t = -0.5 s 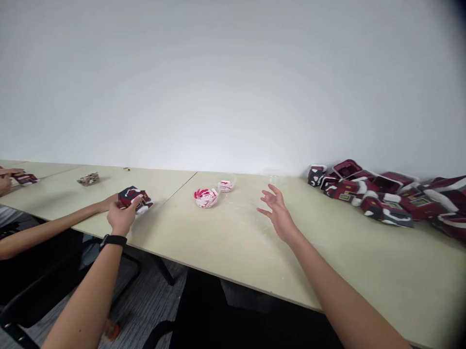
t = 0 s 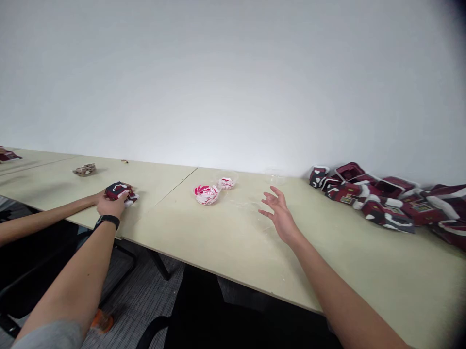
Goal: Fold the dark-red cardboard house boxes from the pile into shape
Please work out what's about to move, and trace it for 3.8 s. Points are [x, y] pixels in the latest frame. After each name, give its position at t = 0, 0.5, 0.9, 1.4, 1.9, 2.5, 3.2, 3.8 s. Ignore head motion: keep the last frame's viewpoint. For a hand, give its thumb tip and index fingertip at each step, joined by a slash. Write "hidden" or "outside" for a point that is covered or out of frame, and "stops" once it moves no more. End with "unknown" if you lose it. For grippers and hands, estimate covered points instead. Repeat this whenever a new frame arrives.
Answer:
dark-red cardboard house box: [126, 194] [118, 193] [107, 183] hidden hidden hidden hidden hidden
right hand: [268, 196]/[270, 187] [266, 197]/[269, 188] [267, 197]/[269, 191] [269, 196]/[269, 195] [285, 189]/[275, 203] [288, 189]/[279, 187] [277, 193]/[278, 190] [312, 193]/[312, 200]

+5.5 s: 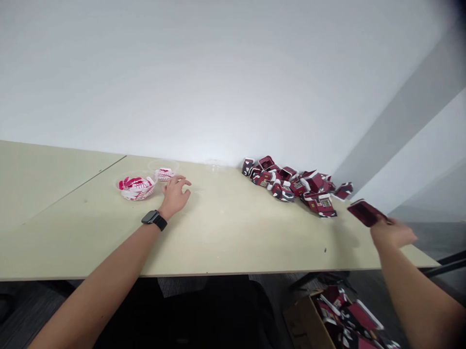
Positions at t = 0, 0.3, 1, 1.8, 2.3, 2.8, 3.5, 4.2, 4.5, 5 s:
dark-red cardboard house box: hidden [332, 176] [195, 182] [214, 191] [219, 188] [218, 189] [216, 192] [213, 194] [213, 194] [211, 198]
red-and-white striped awning piece: hidden hidden hidden hidden hidden [101, 180] [196, 191] [202, 192] [205, 190] [206, 192]
left hand: [187, 190]/[191, 186] [189, 189]/[191, 184] [191, 177]/[198, 178] [177, 175]/[176, 170] [134, 187]/[133, 184] [136, 181]/[135, 181] [197, 192]/[196, 190] [202, 192]/[205, 191] stops

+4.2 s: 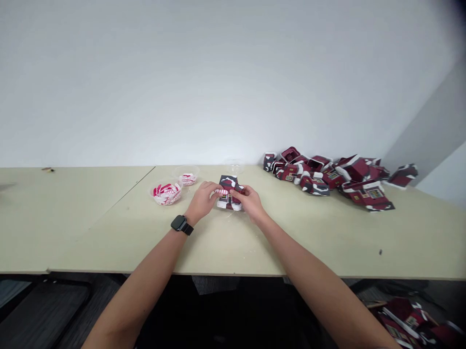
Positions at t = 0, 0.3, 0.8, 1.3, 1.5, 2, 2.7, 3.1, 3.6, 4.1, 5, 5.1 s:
left hand: [221, 192]/[224, 191] [220, 191]/[225, 189] [223, 193]/[225, 191] [223, 193]/[226, 191] [223, 193]/[226, 191] [220, 193]/[226, 192] [221, 192]/[226, 189] [226, 197]/[221, 186] stops
right hand: [230, 190]/[235, 189] [231, 188]/[233, 192] [231, 188]/[230, 194] [230, 189]/[229, 195] [230, 188]/[229, 196] [228, 189]/[230, 195] [225, 192]/[229, 191] [227, 192]/[234, 188] [225, 196]/[233, 190] stops

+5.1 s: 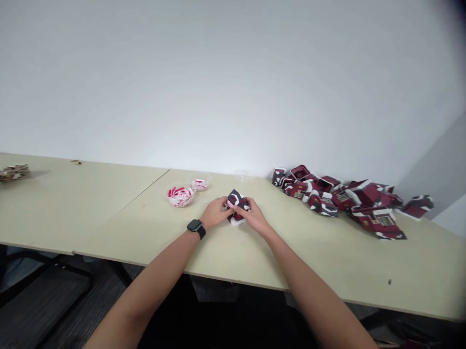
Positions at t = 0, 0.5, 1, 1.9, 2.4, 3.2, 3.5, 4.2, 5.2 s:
right hand: [234, 205]/[241, 199] [236, 205]/[242, 196] [252, 205]/[259, 219] unknown

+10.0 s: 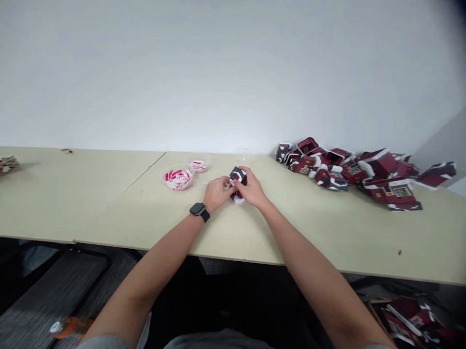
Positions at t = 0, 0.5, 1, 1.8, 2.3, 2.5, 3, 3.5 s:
red-and-white striped awning piece: [232, 181] [232, 182] [233, 185] [234, 185] [235, 188] stops
right hand: [235, 181]/[237, 168] [233, 183]/[237, 168] [238, 185]/[236, 170] [236, 191]/[236, 170] [233, 190]/[235, 174] [232, 190]/[234, 175] stops

